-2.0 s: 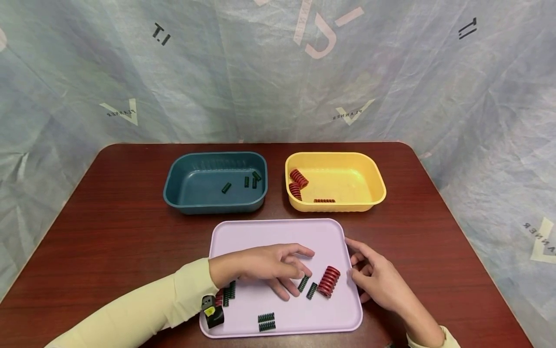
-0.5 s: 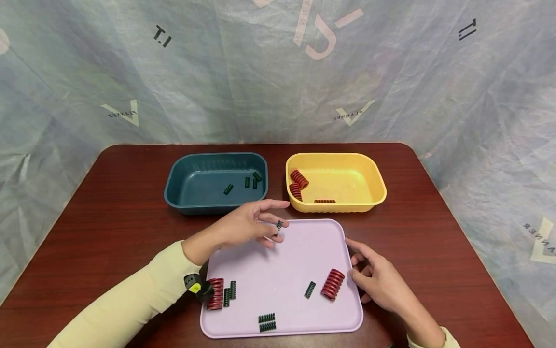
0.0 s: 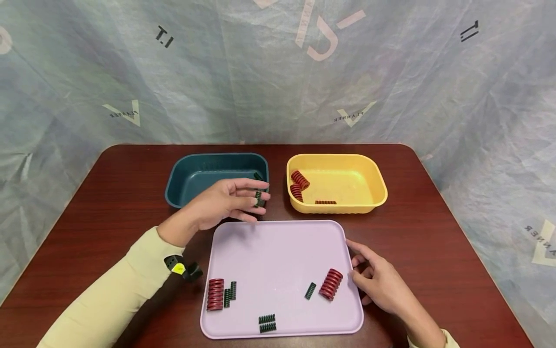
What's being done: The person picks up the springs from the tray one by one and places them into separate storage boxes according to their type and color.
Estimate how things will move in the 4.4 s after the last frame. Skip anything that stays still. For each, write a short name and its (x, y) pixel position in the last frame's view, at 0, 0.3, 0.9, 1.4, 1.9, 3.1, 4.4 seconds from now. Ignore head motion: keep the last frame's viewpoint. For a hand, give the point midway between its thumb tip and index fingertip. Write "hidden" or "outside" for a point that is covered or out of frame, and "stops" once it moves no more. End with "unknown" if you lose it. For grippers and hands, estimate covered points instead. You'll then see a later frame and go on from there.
small green spring: (259, 198) (246, 186) (236, 174) (236, 170) (234, 173) (234, 194) hidden
left hand: (263, 194) (251, 181) (240, 166) (242, 162) (241, 165) (234, 168) (299, 238)

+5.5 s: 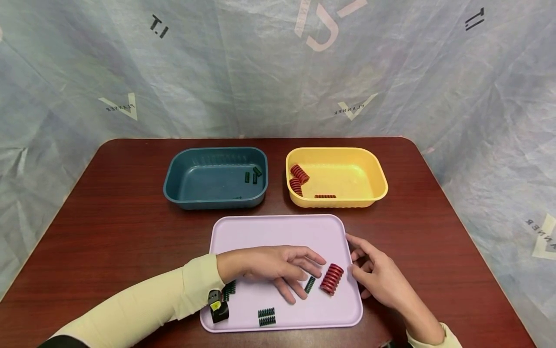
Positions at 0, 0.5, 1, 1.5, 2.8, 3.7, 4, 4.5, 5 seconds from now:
small green spring: (309, 284) (305, 270) (290, 238) (285, 232) (240, 183) (231, 165) (228, 161) (228, 168) (251, 176)
left hand: (316, 272) (312, 269) (296, 244) (293, 230) (246, 175) (237, 163) (234, 159) (236, 163) (238, 168)

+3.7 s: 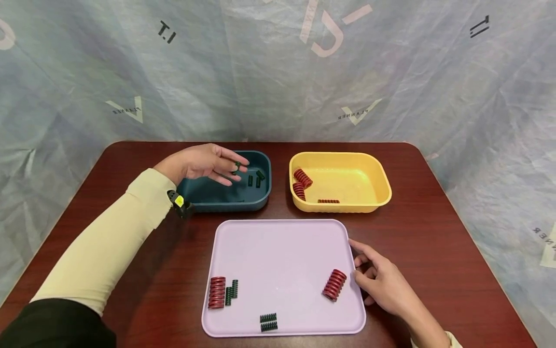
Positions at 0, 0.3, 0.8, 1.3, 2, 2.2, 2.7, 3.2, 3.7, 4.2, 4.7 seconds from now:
small green spring: (235, 168) (232, 164) (232, 172) (254, 179) stops
small green spring: (235, 289) (235, 289) (235, 289) (235, 289) (235, 289) (235, 289) (235, 289) (235, 289) (235, 289) (236, 289) (249, 263)
left hand: (241, 166) (238, 162) (240, 166) (241, 171) (247, 159) (251, 166) (256, 202) (257, 241) (261, 258) (264, 273) (264, 245)

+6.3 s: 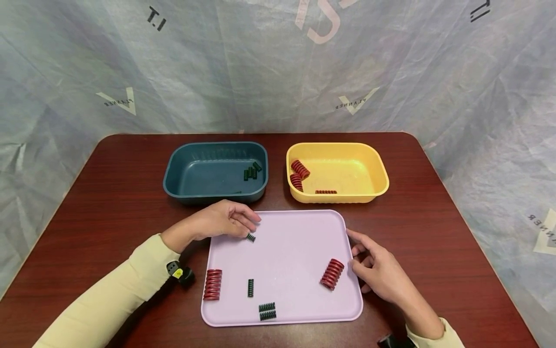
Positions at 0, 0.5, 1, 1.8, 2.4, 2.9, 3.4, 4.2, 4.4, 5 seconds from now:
small green spring: (249, 236) (249, 225) (234, 189) (218, 164) (222, 165) (229, 171) (244, 184) stops
left hand: (254, 228) (254, 214) (237, 179) (220, 155) (224, 158) (233, 164) (233, 166) (236, 155) (241, 167) (265, 238)

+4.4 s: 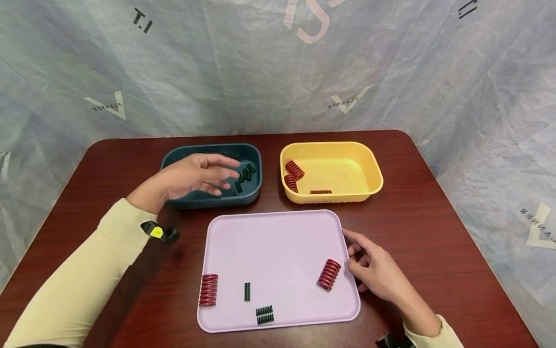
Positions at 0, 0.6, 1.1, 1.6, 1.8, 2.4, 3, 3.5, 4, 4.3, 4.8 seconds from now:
small green spring: (247, 291) (247, 291) (247, 291) (251, 285) (248, 268) (245, 250) (246, 219) (235, 194) (222, 178) (218, 172) (222, 166)
left hand: (234, 169) (259, 240) (265, 276) (264, 279) (263, 268) (259, 246) (254, 213) (242, 190) (230, 171) (226, 164) (227, 156)

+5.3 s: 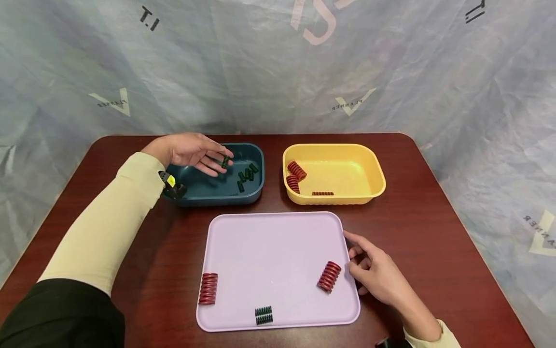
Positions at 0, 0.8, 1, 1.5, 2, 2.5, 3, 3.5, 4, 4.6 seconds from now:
small green spring: (225, 162) (229, 171) (230, 191) stops
left hand: (227, 153) (226, 160) (226, 161) (228, 154) (220, 159) (205, 187) (202, 228) (206, 241) (211, 246) (211, 247)

